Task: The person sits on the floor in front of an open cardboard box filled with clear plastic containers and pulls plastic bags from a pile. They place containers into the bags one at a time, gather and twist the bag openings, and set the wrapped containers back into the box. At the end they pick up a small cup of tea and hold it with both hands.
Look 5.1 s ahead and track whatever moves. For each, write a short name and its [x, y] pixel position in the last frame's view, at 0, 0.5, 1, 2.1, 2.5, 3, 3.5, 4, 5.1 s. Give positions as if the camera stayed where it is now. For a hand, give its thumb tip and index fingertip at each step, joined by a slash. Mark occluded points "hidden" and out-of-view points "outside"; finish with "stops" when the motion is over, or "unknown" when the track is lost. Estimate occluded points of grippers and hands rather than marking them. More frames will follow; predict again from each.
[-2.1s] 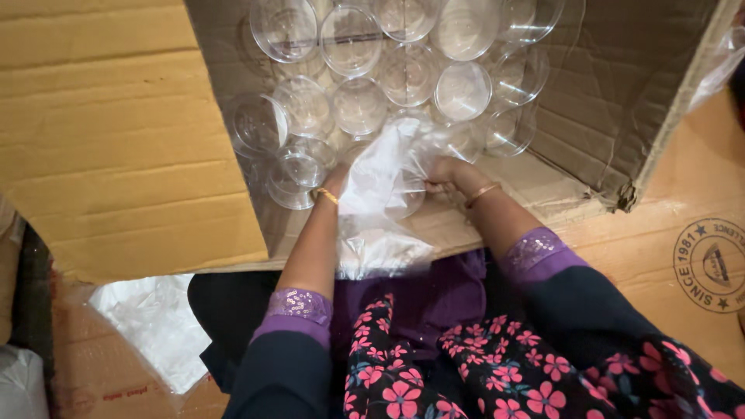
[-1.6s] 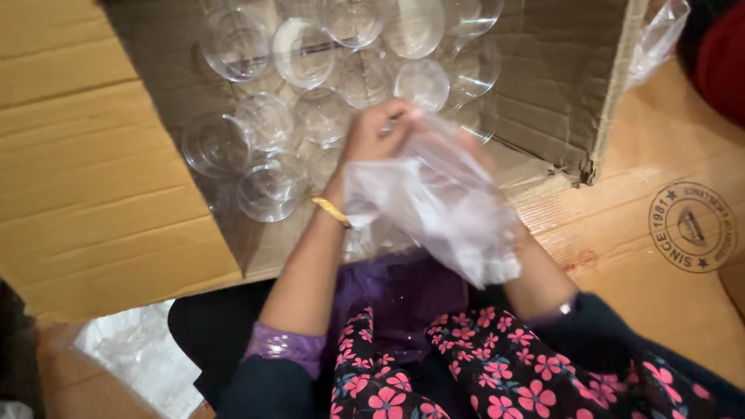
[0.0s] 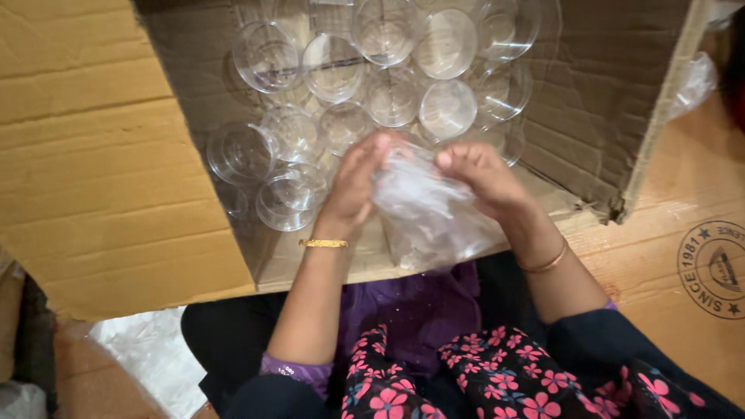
clear plastic bag: [428, 209] [393, 133] [381, 58] [718, 119] [721, 99] [724, 79] stops
clear plastic bag: hidden hidden hidden [448, 117] [494, 95] [475, 118] [462, 215] [397, 114] [420, 156]
clear round plastic container: hidden hidden hidden [389, 29] [389, 29] [389, 29] [389, 29] hidden [424, 160]
left hand: [385, 139]/[396, 149] [333, 105]/[328, 117] [320, 13]/[321, 24] [464, 62]/[472, 69] [474, 62]/[495, 84] [465, 82]/[470, 81] [401, 189]/[388, 202] [347, 50]/[333, 55] [427, 65]/[418, 79]
right hand: [450, 149]/[447, 164] [436, 63]/[424, 71] outside outside outside [490, 93]/[488, 87] [584, 197]/[555, 218] [432, 14]/[440, 21] [466, 75]/[425, 90]

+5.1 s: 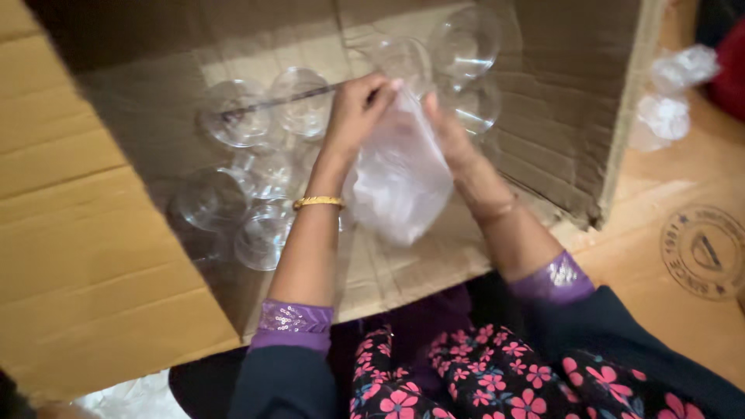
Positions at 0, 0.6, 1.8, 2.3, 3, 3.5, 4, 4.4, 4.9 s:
clear plastic bag: [399, 175] [656, 84] [658, 42] [658, 42] [658, 42] [658, 42] [658, 42] hidden hidden
clear plastic bag: hidden [450, 146] [416, 221] [362, 117] [369, 103] [397, 186] [658, 137] hidden hidden
clear round plastic container: [402, 184] [659, 82] hidden hidden hidden hidden hidden hidden hidden
clear round plastic container: [302, 101] [302, 101] [302, 101] hidden hidden [406, 184] [660, 138] hidden hidden
left hand: [394, 88]/[387, 101] [429, 109]/[440, 97] [376, 210]/[382, 216] [278, 77]/[267, 87] [320, 86]/[323, 80] [375, 79]/[375, 76] [397, 190]/[405, 187] [299, 269]/[294, 251] outside
right hand: [434, 95]/[394, 113] [697, 65]/[681, 53] [447, 212]/[450, 226] [359, 34]/[352, 37] [389, 56]/[387, 55] [404, 102]/[384, 126] [715, 148]/[687, 144] [484, 123]/[481, 122] unknown

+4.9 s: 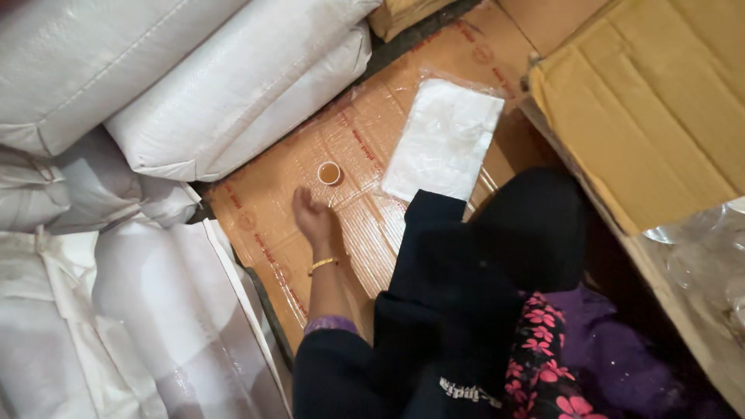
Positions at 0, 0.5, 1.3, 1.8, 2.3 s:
small cup of tea: [329, 173] [329, 173] [443, 183] [697, 294] outside
left hand: [317, 200]/[299, 186] [343, 176]/[323, 164] [426, 194]/[430, 164] [586, 275]/[625, 234] [703, 330]/outside

